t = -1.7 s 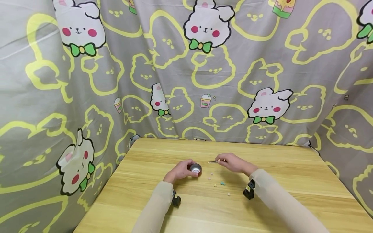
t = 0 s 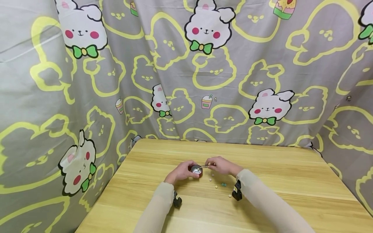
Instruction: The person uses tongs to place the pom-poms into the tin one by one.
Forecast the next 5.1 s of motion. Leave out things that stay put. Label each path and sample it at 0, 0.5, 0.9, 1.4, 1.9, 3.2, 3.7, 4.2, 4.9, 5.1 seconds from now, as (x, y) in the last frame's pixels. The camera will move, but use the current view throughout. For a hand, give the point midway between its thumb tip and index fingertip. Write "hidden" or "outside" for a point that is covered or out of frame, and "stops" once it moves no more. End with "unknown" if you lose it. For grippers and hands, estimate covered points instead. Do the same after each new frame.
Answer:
small metal tongs: (206, 166) (210, 166) (219, 166) (227, 171) (233, 174) (241, 188) (239, 192) (238, 194) (238, 192) (238, 190)
right hand: (207, 168) (210, 168) (218, 168) (227, 173) (233, 177) (241, 191) (240, 195) (239, 197) (240, 194) (240, 193)

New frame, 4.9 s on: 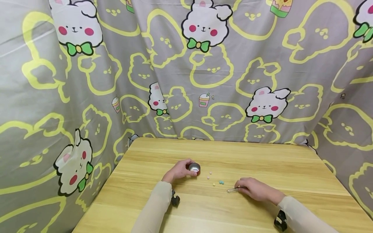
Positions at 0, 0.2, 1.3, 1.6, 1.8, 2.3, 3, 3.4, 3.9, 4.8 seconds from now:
small metal tongs: (235, 189) (236, 187) (233, 173) (228, 169) (224, 166) (216, 163) (205, 162) (203, 164) (203, 163) (211, 163)
cream pom-pom: (228, 192) (229, 190) (225, 175) (220, 170) (216, 167) (208, 164) (197, 164) (195, 165) hidden hidden
right hand: (238, 191) (237, 190) (233, 176) (228, 171) (224, 169) (216, 165) (206, 164) (204, 165) (203, 165) (212, 165)

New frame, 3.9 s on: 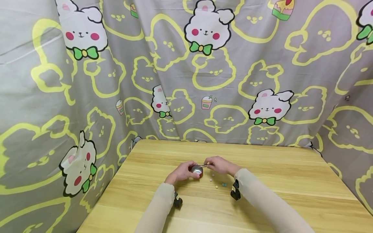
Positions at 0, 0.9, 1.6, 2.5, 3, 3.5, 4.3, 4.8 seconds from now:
small metal tongs: (205, 165) (214, 165) (225, 170) (232, 179) (233, 182) (234, 182) (238, 184) (240, 184)
right hand: (206, 168) (214, 168) (227, 174) (233, 182) (234, 185) (235, 185) (239, 187) (242, 188)

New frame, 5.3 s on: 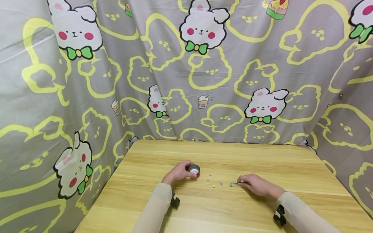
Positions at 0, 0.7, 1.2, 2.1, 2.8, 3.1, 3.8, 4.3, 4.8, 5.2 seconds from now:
small metal tongs: (238, 183) (237, 179) (234, 175) (224, 166) (213, 163) (208, 162) (203, 165) (203, 166) (206, 166) (217, 167)
teal pom-pom: (231, 185) (230, 181) (227, 177) (217, 167) (206, 164) (201, 163) (196, 167) hidden hidden hidden
right hand: (240, 186) (240, 183) (236, 178) (225, 169) (214, 165) (209, 165) (204, 167) (204, 168) (206, 168) (217, 169)

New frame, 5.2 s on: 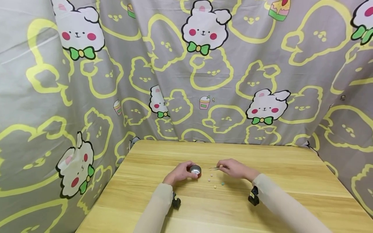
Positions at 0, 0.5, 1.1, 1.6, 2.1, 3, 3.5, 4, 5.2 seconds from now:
small metal tongs: (218, 168) (228, 170) (234, 174) (235, 178) (233, 180) (231, 182) (231, 182) (232, 180) (225, 170)
teal pom-pom: (223, 184) (223, 184) (223, 184) (223, 184) (223, 184) (223, 184) (225, 185) (225, 182) (218, 171)
right hand: (218, 170) (229, 172) (235, 176) (238, 180) (235, 182) (233, 184) (234, 184) (234, 183) (226, 172)

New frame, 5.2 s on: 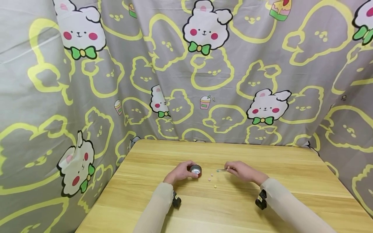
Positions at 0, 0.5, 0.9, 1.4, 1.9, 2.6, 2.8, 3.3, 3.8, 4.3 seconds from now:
small metal tongs: (225, 170) (220, 166) (214, 164) (208, 164) (205, 165) (204, 167) (204, 167) (204, 167) (207, 168) (216, 171)
teal pom-pom: (218, 171) (213, 167) (207, 165) (201, 165) (198, 167) (197, 168) (197, 168) hidden hidden hidden
right hand: (226, 172) (222, 168) (215, 166) (209, 166) (206, 167) (205, 169) (205, 169) (205, 168) (208, 170) (215, 172)

